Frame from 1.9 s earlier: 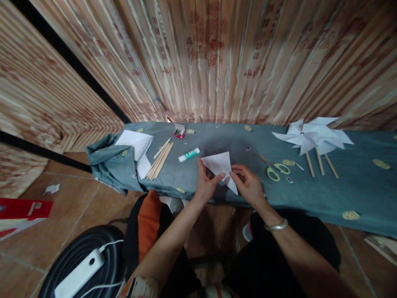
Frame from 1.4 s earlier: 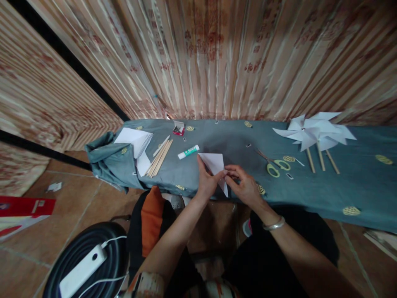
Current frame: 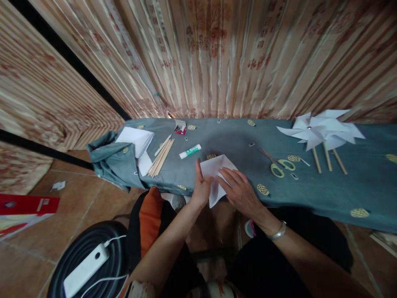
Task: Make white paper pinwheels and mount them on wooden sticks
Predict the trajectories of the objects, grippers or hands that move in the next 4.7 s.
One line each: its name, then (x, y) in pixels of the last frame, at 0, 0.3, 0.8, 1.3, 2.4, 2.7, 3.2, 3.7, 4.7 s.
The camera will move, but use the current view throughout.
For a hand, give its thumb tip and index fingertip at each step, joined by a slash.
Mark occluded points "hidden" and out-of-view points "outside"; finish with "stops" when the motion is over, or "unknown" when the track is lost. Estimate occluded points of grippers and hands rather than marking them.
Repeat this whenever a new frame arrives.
white square paper sheet: (217, 174) (224, 180) (227, 173) stops
left hand: (212, 177)/(196, 159) (208, 176)/(217, 162) (216, 184)/(220, 184) (216, 172)/(219, 159) (232, 196)/(233, 174) (232, 196)/(232, 173) (232, 196)/(232, 174) (231, 196)/(232, 173) (229, 197)/(228, 173)
right hand: (228, 186)/(216, 179) (237, 186)/(226, 182) (242, 188)/(236, 185) (241, 173)/(242, 178) (240, 170)/(243, 175) (240, 169)/(243, 175) (240, 170)/(243, 174) (238, 170)/(241, 169) (254, 180)/(255, 172)

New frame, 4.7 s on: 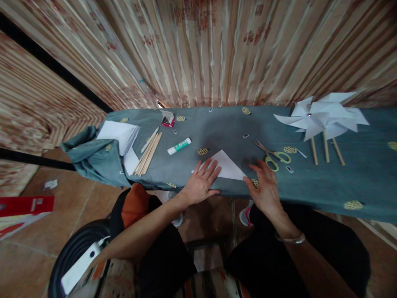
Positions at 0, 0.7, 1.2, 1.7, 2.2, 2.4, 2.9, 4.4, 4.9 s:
white square paper sheet: (222, 167) (217, 164) (217, 164) (216, 164) (216, 165) (217, 164) (217, 165) (214, 174) (220, 158)
left hand: (221, 194)/(220, 168) (195, 193)/(193, 170) (195, 192)/(192, 170) (195, 191)/(192, 170) (195, 191)/(192, 170) (195, 191)/(192, 170) (195, 191)/(192, 170) (204, 172)/(202, 162) (207, 161)/(204, 160)
right hand: (246, 176)/(247, 166) (253, 178)/(248, 169) (230, 166)/(231, 160) (229, 164)/(227, 161) (231, 166)/(231, 157) (231, 166)/(228, 162) (228, 169)/(228, 168) (235, 175)/(224, 167) (224, 165)/(228, 154)

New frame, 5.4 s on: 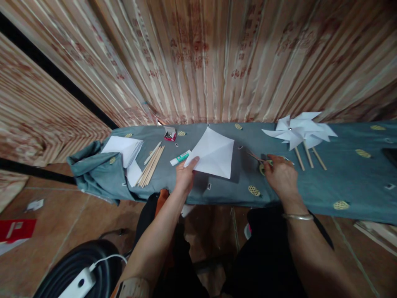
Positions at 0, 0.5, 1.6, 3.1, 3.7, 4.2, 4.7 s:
white square paper sheet: (213, 154) (204, 154) (206, 139) (211, 140) stops
green-handled scissors: (262, 162) (262, 167) (227, 182) stops
left hand: (201, 157)/(198, 156) (192, 158)/(189, 158) (193, 145)/(191, 146) (198, 145)/(195, 147) stops
right hand: (263, 161)/(263, 156) (263, 172)/(265, 166) (229, 186)/(218, 180) (231, 185)/(220, 181) (229, 186)/(218, 181) stops

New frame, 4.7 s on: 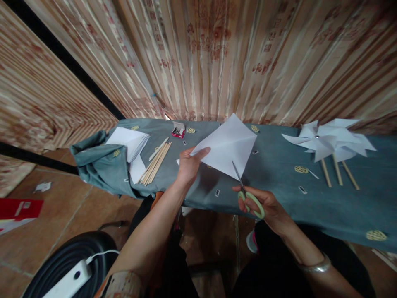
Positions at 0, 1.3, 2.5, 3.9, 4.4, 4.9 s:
white square paper sheet: (228, 145) (233, 149) (238, 154) (224, 158) (240, 158) (234, 152)
green-handled scissors: (244, 191) (244, 190) (247, 189) (288, 175) (273, 169) (256, 167)
left hand: (213, 149)/(209, 149) (217, 152)/(212, 153) (222, 156)/(217, 155) (211, 157)/(206, 155) (207, 149)/(221, 156) (245, 172)/(240, 167)
right hand: (242, 199)/(230, 191) (240, 194)/(230, 190) (242, 192)/(241, 198) (269, 181)/(274, 171) (255, 174)/(260, 165) (240, 169)/(246, 163)

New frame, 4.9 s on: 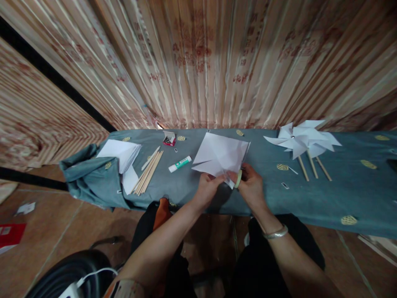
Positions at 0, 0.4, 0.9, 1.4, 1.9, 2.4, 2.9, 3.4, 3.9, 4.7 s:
white square paper sheet: (221, 156) (213, 148) (210, 146) (212, 146) (211, 145) (211, 145) (210, 145) (210, 147) (213, 148) (218, 151)
green-handled scissors: (241, 169) (238, 177) (227, 196) (226, 193) (225, 192) (225, 191) stops
left hand: (231, 174)/(227, 169) (220, 163)/(214, 159) (217, 159)/(211, 155) (219, 160)/(212, 159) (219, 160)/(212, 157) (218, 159)/(212, 156) (218, 158)/(212, 160) (214, 160)/(209, 166) (216, 161)/(211, 165) (219, 166)/(215, 164)
right hand: (227, 172)/(233, 166) (227, 181)/(228, 175) (218, 200)/(215, 197) (219, 197)/(215, 196) (217, 196)/(214, 196) (218, 196)/(215, 194) stops

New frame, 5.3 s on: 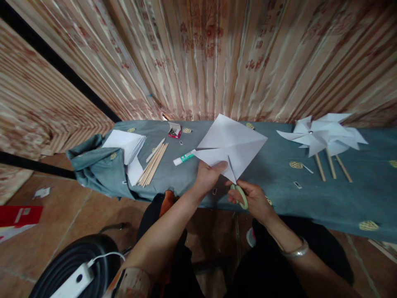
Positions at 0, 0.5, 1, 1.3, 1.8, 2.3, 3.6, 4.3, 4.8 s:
white square paper sheet: (230, 147) (231, 148) (232, 148) (231, 149) (232, 149) (230, 149) (245, 151) (216, 142) (220, 143)
green-handled scissors: (237, 185) (238, 186) (238, 185) (238, 185) (239, 185) (237, 187) (274, 166) (245, 189) (239, 193)
left hand: (228, 163)/(225, 160) (230, 165)/(226, 166) (231, 166)/(226, 167) (230, 166)/(226, 167) (230, 167)/(227, 169) (228, 166)/(225, 166) (220, 163)/(222, 157) (204, 144)/(203, 138) (207, 144)/(208, 141)
right hand: (225, 191)/(224, 188) (226, 191)/(225, 188) (225, 191)/(230, 195) (225, 191)/(230, 195) (226, 191)/(230, 194) (225, 194)/(227, 194) (254, 163)/(258, 161) (241, 192)/(231, 187) (233, 197)/(225, 194)

